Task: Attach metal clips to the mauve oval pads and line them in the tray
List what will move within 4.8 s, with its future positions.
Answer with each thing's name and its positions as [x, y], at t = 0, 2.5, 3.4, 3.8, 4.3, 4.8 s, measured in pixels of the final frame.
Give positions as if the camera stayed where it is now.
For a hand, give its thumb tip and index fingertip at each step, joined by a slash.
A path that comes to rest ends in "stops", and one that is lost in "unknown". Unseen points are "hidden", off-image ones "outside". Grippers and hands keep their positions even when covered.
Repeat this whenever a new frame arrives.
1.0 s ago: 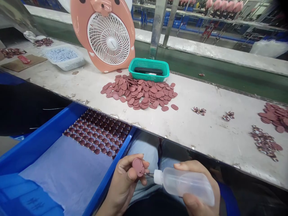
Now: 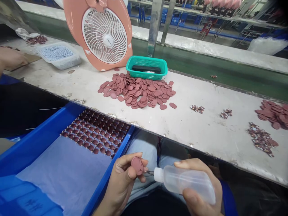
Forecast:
clear glue bottle: [186, 182] [165, 113] stops
mauve oval pad: [137, 166] hidden hidden [157, 174] stops
metal clip: hidden hidden [223, 127] [170, 172] [163, 173] [162, 177]
right hand: [185, 194]/[178, 166] [185, 72]/[187, 69] [215, 123]/[210, 122] [171, 178]/[169, 172] [166, 178]/[163, 174] [165, 181]/[161, 178]

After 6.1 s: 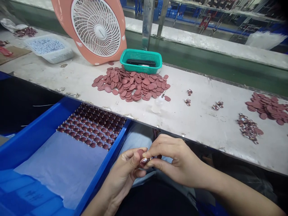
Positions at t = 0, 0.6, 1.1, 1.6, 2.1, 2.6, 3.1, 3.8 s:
clear glue bottle: [158, 104] [158, 104] [158, 104] [158, 104] [158, 104] [158, 104] [157, 106] [158, 125]
mauve oval pad: [141, 157] [133, 157] [107, 146] [93, 140] [93, 150] [94, 147] [79, 140] [79, 140]
metal clip: [145, 160] [139, 159] [121, 145] [94, 145] [92, 152] [92, 148] hidden hidden
left hand: [142, 152]/[147, 152] [134, 152]/[144, 150] [120, 149]/[119, 148] [96, 146]/[94, 148] [95, 150]/[94, 152] [94, 146]/[92, 148] [136, 102]/[136, 98] [143, 139]/[141, 131]
right hand: [148, 163]/[143, 162] [144, 163]/[137, 155] [129, 148]/[123, 144] [116, 167]/[114, 163] [132, 156]/[129, 154] [145, 143]/[141, 140] [152, 109]/[157, 103] [144, 130]/[148, 124]

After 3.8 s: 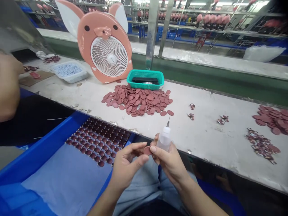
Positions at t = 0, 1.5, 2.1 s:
clear glue bottle: [164, 142] [186, 188] [190, 187]
mauve oval pad: [147, 151] [141, 172] [141, 172]
left hand: [149, 156]/[147, 147] [141, 176]/[144, 163] [140, 175]/[144, 163]
right hand: [150, 147]/[154, 140] [192, 201]/[178, 172] [196, 198]/[181, 169]

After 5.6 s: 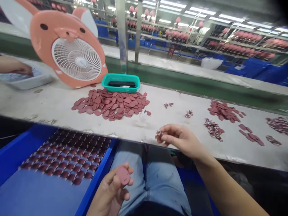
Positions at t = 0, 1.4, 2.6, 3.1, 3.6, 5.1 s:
mauve oval pad: [123, 176] [126, 182] [122, 179] [119, 177] [117, 167] [81, 190]
metal clip: [159, 136] [131, 183] [125, 180] [122, 177] [119, 171] [76, 191]
left hand: [122, 175]/[124, 166] [127, 179]/[132, 183] [123, 175]/[127, 174] [117, 174]/[124, 173] [105, 169]/[120, 162] [76, 192]/[78, 193]
right hand: [159, 136]/[155, 136] [135, 185]/[130, 184] [127, 182]/[123, 184] [129, 181]/[121, 173] [122, 173]/[117, 170] [116, 181]/[111, 179]

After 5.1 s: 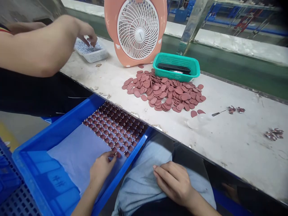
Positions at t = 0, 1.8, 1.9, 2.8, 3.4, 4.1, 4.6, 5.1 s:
clear glue bottle: [199, 122] [199, 122] [199, 122] [205, 119] [220, 139] [224, 141] [225, 140] [229, 142]
small bunch of metal clips: hidden [231, 109] [229, 113] [243, 148] stops
bunch of mauve oval pads: hidden hidden hidden [175, 96] [179, 117] [179, 118] [176, 117] [176, 117]
right hand: [158, 172]/[154, 169] [227, 108]/[230, 102] [221, 112]/[222, 106] [195, 121]/[198, 116] [211, 140]/[213, 133] [210, 141]/[215, 134] [211, 141]/[214, 133] [214, 142]/[217, 134]

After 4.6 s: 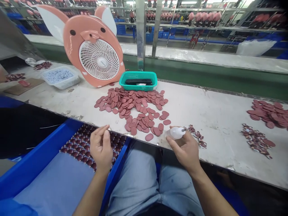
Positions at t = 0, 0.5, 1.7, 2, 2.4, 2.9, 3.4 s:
clear glue bottle: [176, 133] [180, 134] [166, 151] [160, 159] [202, 170] [195, 197] [190, 195]
mauve oval pad: hidden hidden [148, 159] [143, 168] [135, 171] [141, 178] [142, 178]
left hand: [107, 133]/[110, 126] [118, 147]/[118, 140] [147, 159]/[143, 151] [145, 175]/[146, 164] [133, 173]/[138, 164] [139, 182]/[142, 167] [141, 181]/[144, 168]
right hand: [168, 136]/[171, 129] [171, 136]/[173, 129] [151, 160]/[156, 149] [157, 162]/[158, 149] [204, 179]/[189, 156] [207, 215]/[184, 175] [193, 204]/[180, 175]

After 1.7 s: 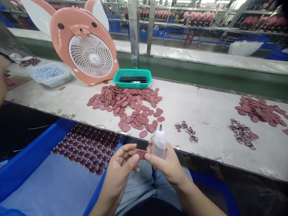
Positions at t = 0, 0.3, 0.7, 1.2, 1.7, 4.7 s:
clear glue bottle: [159, 147] [152, 155] [188, 161] [179, 185] [176, 183] [169, 123]
mauve oval pad: [141, 154] [136, 163] [127, 167] [133, 172] [134, 173] hidden
left hand: [139, 155]/[136, 147] [137, 170]/[139, 160] [125, 169]/[131, 160] [131, 176]/[135, 163] [132, 176]/[136, 163] unknown
right hand: [144, 156]/[149, 144] [150, 157]/[151, 145] [192, 170]/[180, 150] [192, 201]/[174, 168] [180, 193]/[170, 168] [178, 148]/[170, 141]

